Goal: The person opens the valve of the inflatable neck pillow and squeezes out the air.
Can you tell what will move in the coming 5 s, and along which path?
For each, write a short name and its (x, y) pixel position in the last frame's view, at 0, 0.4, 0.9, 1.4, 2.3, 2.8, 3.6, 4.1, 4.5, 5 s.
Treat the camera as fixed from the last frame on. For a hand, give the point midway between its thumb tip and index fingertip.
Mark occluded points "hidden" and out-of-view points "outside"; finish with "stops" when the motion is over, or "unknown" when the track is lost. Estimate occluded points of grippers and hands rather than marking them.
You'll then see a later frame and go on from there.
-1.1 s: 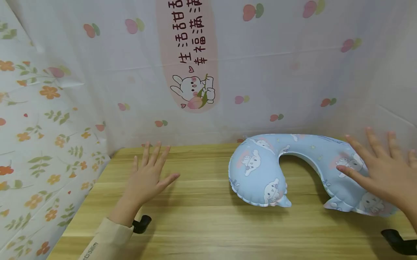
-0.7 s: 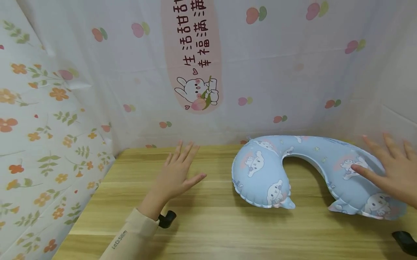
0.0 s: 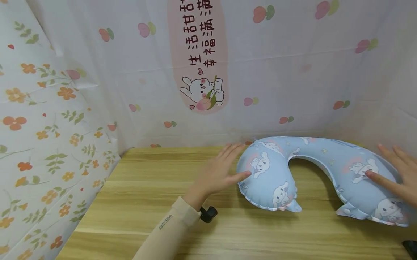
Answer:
light blue inflatable neck pillow: (312, 148) (312, 148) (313, 148) (299, 148) (279, 149) (264, 150) (250, 154) stops
left hand: (251, 159) (260, 159) (262, 165) (251, 168) (229, 178) (216, 182) (198, 192) (196, 195) (196, 189) (196, 189)
right hand: (378, 159) (372, 160) (365, 161) (350, 162) (327, 167) (311, 170) (297, 179) (299, 187) (300, 182) (300, 167)

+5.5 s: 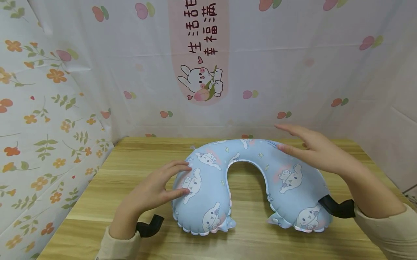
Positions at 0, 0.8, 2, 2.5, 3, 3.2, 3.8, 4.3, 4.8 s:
left hand: (192, 182) (191, 184) (191, 184) (191, 184) (187, 166) (184, 153) (190, 147) (192, 151) (191, 153)
right hand: (280, 136) (234, 125) (205, 143) (204, 150) (202, 153) stops

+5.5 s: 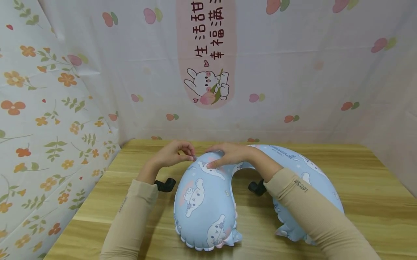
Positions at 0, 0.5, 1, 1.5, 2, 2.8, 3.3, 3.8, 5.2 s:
left hand: (196, 159) (197, 158) (198, 155) (198, 156) (196, 159) (196, 158) (196, 157) (199, 160) (203, 168)

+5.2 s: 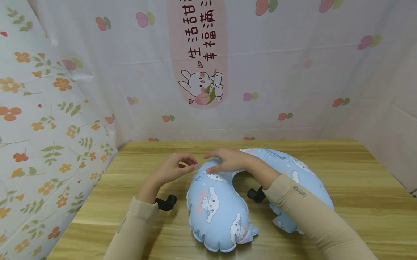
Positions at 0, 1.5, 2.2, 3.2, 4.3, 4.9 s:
left hand: (199, 168) (205, 176) (206, 178) stops
right hand: (207, 165) (210, 175) (211, 176) stops

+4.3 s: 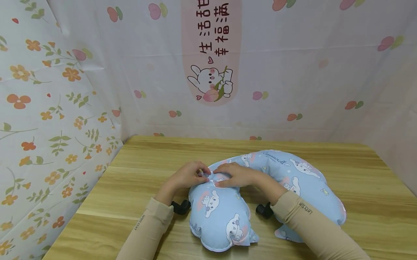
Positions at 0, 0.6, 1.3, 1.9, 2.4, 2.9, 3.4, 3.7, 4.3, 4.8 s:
right hand: (216, 179) (217, 177) (224, 176) (223, 184) (223, 186) unknown

